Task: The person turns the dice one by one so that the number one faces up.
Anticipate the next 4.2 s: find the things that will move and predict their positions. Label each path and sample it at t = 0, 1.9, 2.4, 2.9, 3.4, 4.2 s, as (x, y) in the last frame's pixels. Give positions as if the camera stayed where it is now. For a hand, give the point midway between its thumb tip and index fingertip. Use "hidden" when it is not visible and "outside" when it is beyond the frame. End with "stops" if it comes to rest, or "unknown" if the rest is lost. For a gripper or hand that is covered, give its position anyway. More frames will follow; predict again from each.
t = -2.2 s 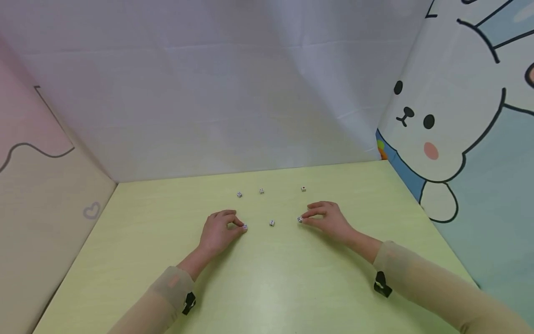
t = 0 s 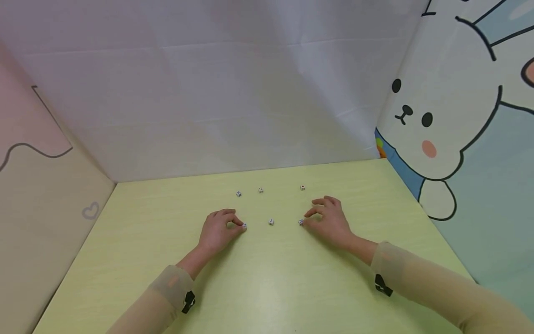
small white die: (300, 222) (304, 221) (304, 220) (302, 216) (300, 211) (299, 220)

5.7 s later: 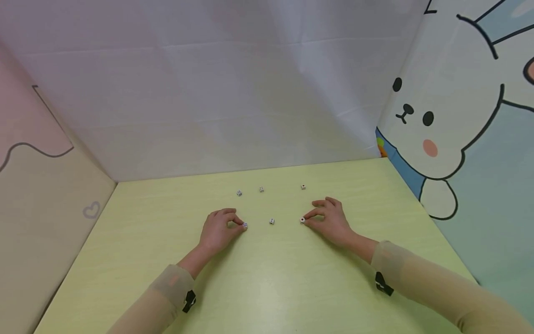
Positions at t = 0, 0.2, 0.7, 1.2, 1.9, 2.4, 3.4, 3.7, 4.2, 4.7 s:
small white die: (302, 221) (302, 221) (302, 220) (303, 220) (315, 194) (314, 180) (310, 186) stops
right hand: (304, 222) (305, 220) (304, 221) (304, 220) (317, 196) (316, 181) (311, 185) (310, 185) (310, 186) (316, 176)

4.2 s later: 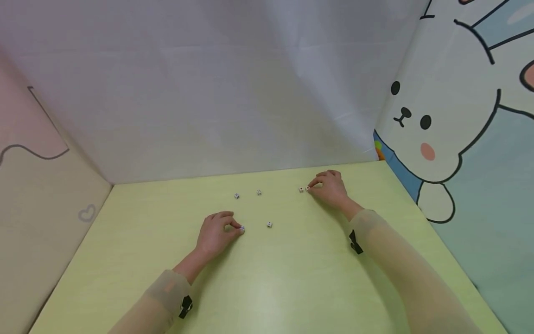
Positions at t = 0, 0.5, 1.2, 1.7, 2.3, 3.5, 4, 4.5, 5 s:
small white die: (270, 225) (270, 225) (270, 225) (270, 225) (269, 223) (270, 222) (293, 213) (300, 221) (300, 223)
right hand: (308, 189) (314, 179) (306, 190) (288, 212) (273, 224) (270, 223) (293, 215) (300, 223) (300, 223)

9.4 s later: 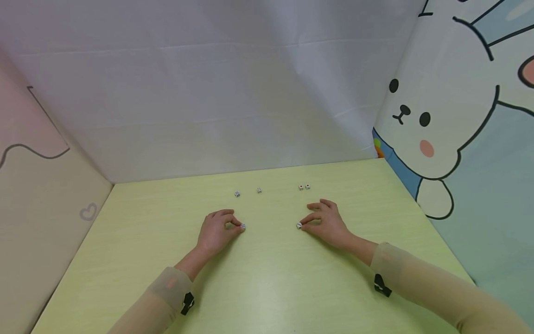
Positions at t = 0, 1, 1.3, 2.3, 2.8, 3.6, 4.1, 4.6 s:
right hand: (301, 227) (302, 226) (301, 226) (299, 225) (299, 223) (300, 216) (300, 217) (299, 224)

